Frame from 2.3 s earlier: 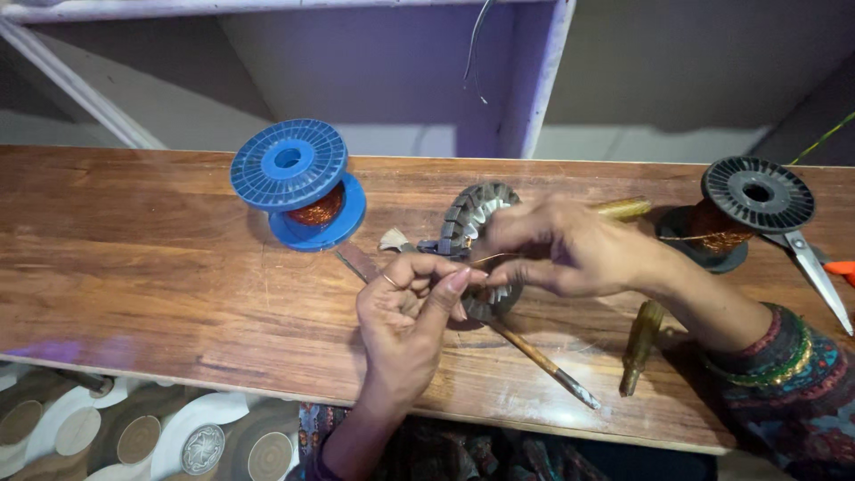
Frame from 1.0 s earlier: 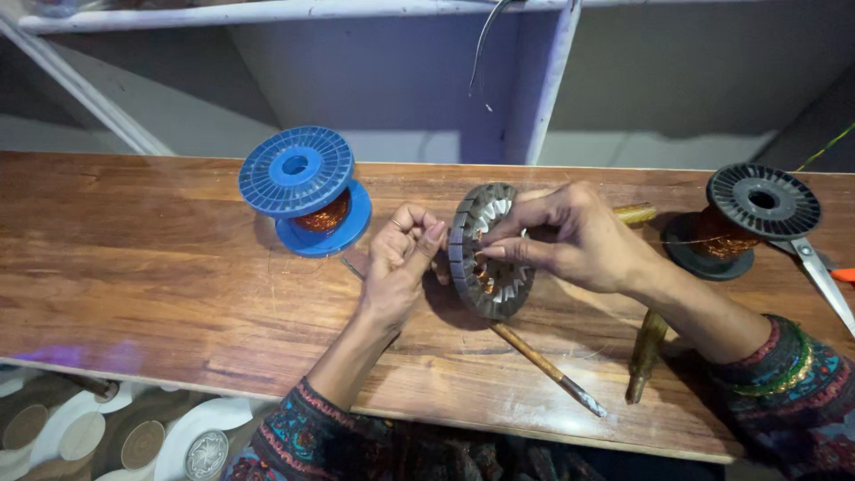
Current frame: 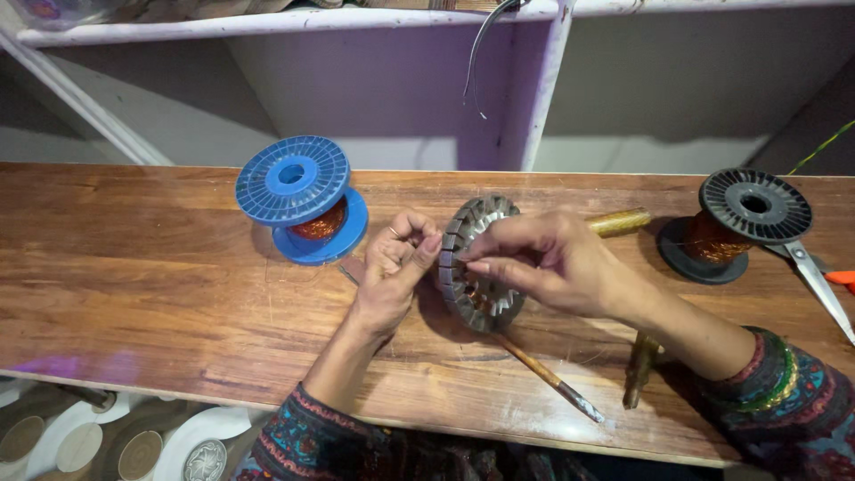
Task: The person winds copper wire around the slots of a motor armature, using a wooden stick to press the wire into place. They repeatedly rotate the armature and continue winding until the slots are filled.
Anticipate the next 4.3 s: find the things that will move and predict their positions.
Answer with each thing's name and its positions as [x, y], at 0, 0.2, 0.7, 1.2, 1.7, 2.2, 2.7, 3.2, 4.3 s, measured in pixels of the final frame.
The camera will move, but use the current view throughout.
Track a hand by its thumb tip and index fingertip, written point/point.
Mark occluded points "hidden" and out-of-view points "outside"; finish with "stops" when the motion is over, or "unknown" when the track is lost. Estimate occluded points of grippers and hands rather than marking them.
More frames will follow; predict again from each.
slotted metal motor armature: [481, 263] [483, 263] [483, 263] [497, 262] [491, 219] [480, 235] [485, 235] [490, 236] [492, 236]
black spool of copper wire: [727, 230] [727, 230] [727, 230] [727, 230] [727, 230] [727, 230] [727, 230] [727, 230] [705, 230]
thin copper wire strand: [457, 255] [459, 248] [460, 249] [475, 217] [490, 158] [463, 165] [488, 183] [511, 270] [652, 161]
left hand: [436, 241]/[435, 240] [438, 243]/[437, 241] [431, 237]/[429, 238] [467, 204]/[469, 209] [480, 152]/[484, 161] [443, 163]/[446, 169] [458, 175]/[464, 180] [455, 177]/[455, 170] [496, 238]/[484, 227]
right hand: [483, 273]/[469, 267] [488, 264]/[472, 257] [488, 257]/[476, 256] [484, 247]/[491, 220] [477, 232]/[507, 169] [481, 170]/[483, 172] [514, 187]/[512, 195] [546, 301]/[538, 308] [733, 131]/[727, 121]

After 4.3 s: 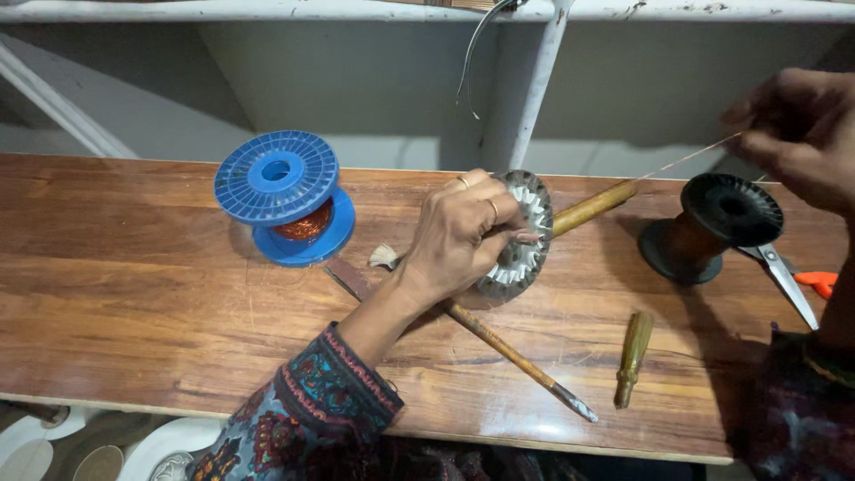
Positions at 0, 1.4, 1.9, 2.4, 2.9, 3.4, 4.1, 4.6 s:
black spool of copper wire: [707, 231] [731, 235] stops
thin copper wire strand: [675, 163] hidden [554, 230] [533, 237] [501, 214] [519, 224] [499, 233] [503, 229]
thin wooden stick with metal tip: [508, 353] [508, 353] [508, 353] [508, 353] [508, 353] [508, 353] [530, 364] [554, 362]
left hand: [525, 236]/[515, 226] [528, 237]/[515, 228] [531, 241]/[519, 229] [523, 233]/[518, 225] [498, 179]/[491, 184] [515, 225]/[511, 214] [425, 276]/[431, 252] [448, 260]/[454, 231]
right hand: [742, 136]/[736, 126] [670, 330]/[627, 260] [672, 305]/[643, 212] [530, 251]/[525, 212] [525, 239]/[522, 244] [520, 233]/[524, 240] [515, 242]/[517, 251] [518, 238]/[522, 248]

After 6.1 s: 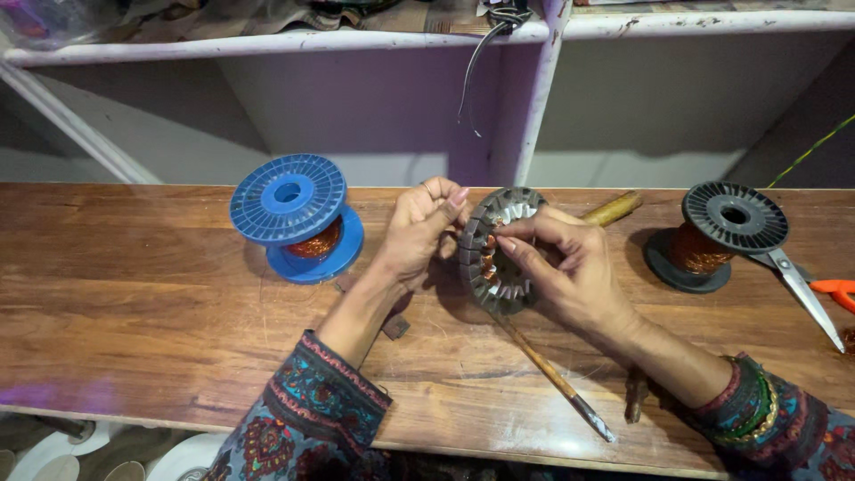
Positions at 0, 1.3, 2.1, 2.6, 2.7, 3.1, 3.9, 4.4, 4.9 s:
thin copper wire strand: [488, 227] [530, 285] [511, 242] [476, 232] [478, 226] [476, 227] [485, 200] [509, 231] [526, 312]
left hand: [462, 191]/[463, 202] [461, 203]/[455, 192] [492, 237]/[491, 235] [444, 182]/[448, 189] [439, 178]/[445, 187] [436, 180]/[442, 191] [459, 180]/[460, 185] [467, 198]/[469, 202] [437, 170]/[425, 160]
right hand: [508, 247]/[500, 236] [548, 297]/[553, 292] [508, 256]/[493, 247] [500, 251]/[485, 234] [498, 245]/[484, 232] [501, 244]/[487, 233] [521, 222]/[504, 210] [530, 234]/[522, 238] [555, 336]/[543, 333]

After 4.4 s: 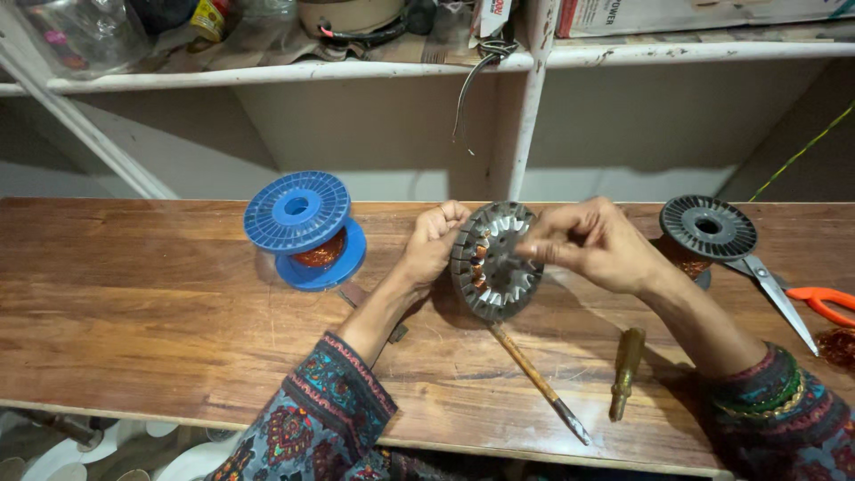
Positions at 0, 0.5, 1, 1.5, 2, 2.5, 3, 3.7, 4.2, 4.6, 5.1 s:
slotted metal motor armature: [497, 261] [500, 262] [505, 272] [496, 266] [496, 268] [493, 267] [495, 268] [505, 269] [515, 263] [516, 258] [518, 256]
thin copper wire strand: [512, 250] [529, 323] [509, 238] [476, 236] [477, 238] [473, 235] [495, 228] [555, 300] [570, 240] [570, 252] [574, 259]
left hand: [473, 219]/[475, 222] [449, 196]/[437, 187] [502, 254]/[508, 253] [442, 193]/[444, 205] [446, 194]/[448, 204] [451, 204]/[452, 213] [466, 219]/[466, 220] [462, 219]/[456, 200] [536, 280]/[541, 273] [535, 282]/[542, 277] [538, 283]/[546, 280]
right hand: [531, 253]/[524, 257] [555, 344]/[545, 341] [525, 240]/[504, 232] [500, 260]/[486, 246] [507, 265]/[491, 249] [500, 265]/[486, 251] [517, 243]/[504, 240] [584, 310]/[574, 314] [596, 222]/[591, 208] [634, 145]/[588, 196] [664, 252]/[625, 209]

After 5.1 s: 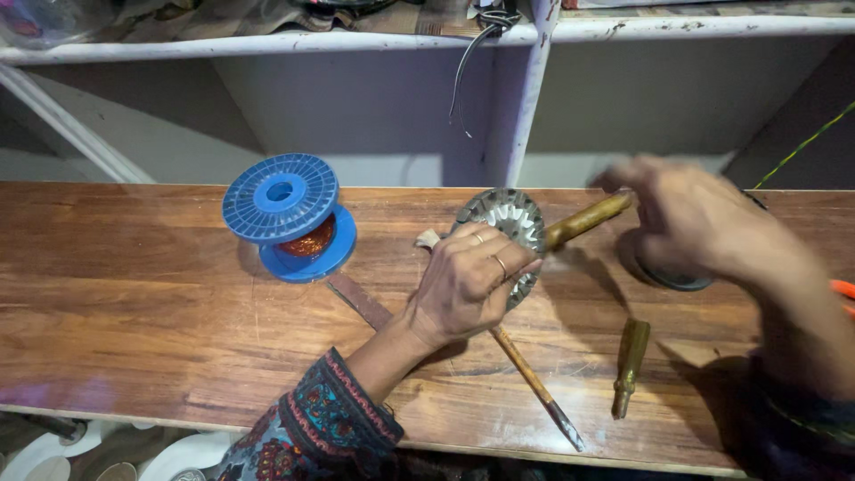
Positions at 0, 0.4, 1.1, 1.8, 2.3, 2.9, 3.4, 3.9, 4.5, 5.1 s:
slotted metal motor armature: [504, 240] [501, 240] [500, 246] [492, 251] [488, 252] [491, 253] [503, 240] [492, 254] stops
thin copper wire strand: [558, 243] [561, 217] [521, 256] [470, 217] [474, 229] [511, 272] [547, 255] [467, 227] [485, 225] [508, 214]
left hand: [522, 266]/[530, 264] [508, 275]/[523, 260] [504, 264]/[515, 260] [440, 170]/[451, 185] [453, 185]/[456, 201] [459, 213]/[460, 201] [535, 295]/[533, 302] [442, 185]/[457, 195] [449, 189]/[461, 196] [463, 195]/[466, 197]
right hand: [646, 237]/[610, 194] [553, 271]/[549, 229] [505, 304]/[486, 220] [501, 265]/[504, 218] [509, 256]/[510, 229] [517, 279]/[535, 289] [556, 238]/[555, 234] [508, 267]/[496, 228] [514, 250]/[506, 229] [526, 232]/[527, 228]

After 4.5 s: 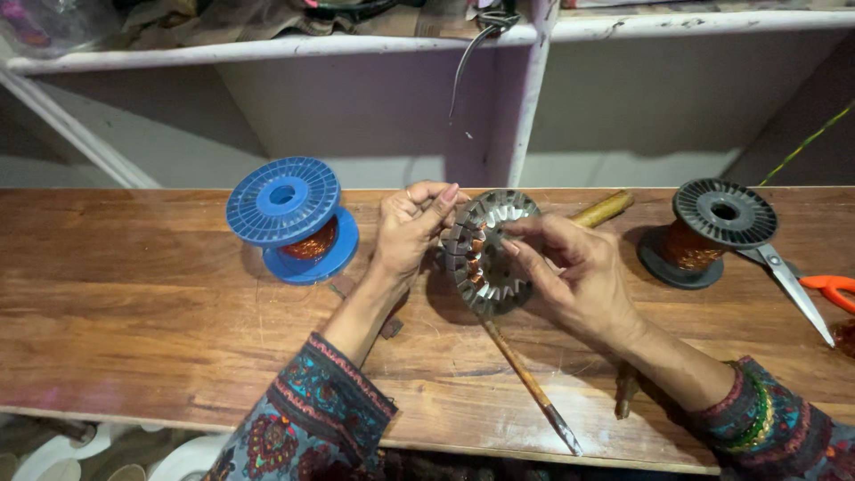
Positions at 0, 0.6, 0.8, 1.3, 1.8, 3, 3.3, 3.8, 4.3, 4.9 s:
slotted metal motor armature: [492, 253] [493, 251] [491, 253] [500, 256] [495, 238] [489, 252] [489, 252] [489, 252] [508, 255] [516, 244]
black spool of copper wire: [701, 238] [701, 238] [701, 238] [701, 238] [701, 238] [701, 238] [701, 238] [701, 238] [701, 238] [668, 232]
thin copper wire strand: [486, 226] [509, 215] [513, 233] [510, 335] [538, 267] [471, 219] [482, 222] [514, 231] [553, 317] [617, 220]
left hand: [451, 190]/[463, 197] [465, 197]/[468, 198] [470, 225]/[471, 221] [474, 208]/[469, 198] [527, 270]/[537, 267] [436, 188]/[441, 193] [442, 190]/[447, 199] [463, 202]/[467, 205] [512, 257]/[497, 235] [539, 269]/[541, 258]
right hand: [515, 250]/[507, 229] [527, 232]/[528, 228] [536, 244]/[525, 238] [560, 347]/[529, 351] [531, 255]/[511, 232] [504, 249]/[494, 227] [510, 240]/[502, 223] [534, 243]/[519, 235] [611, 311]/[573, 329] [689, 177]/[700, 175]

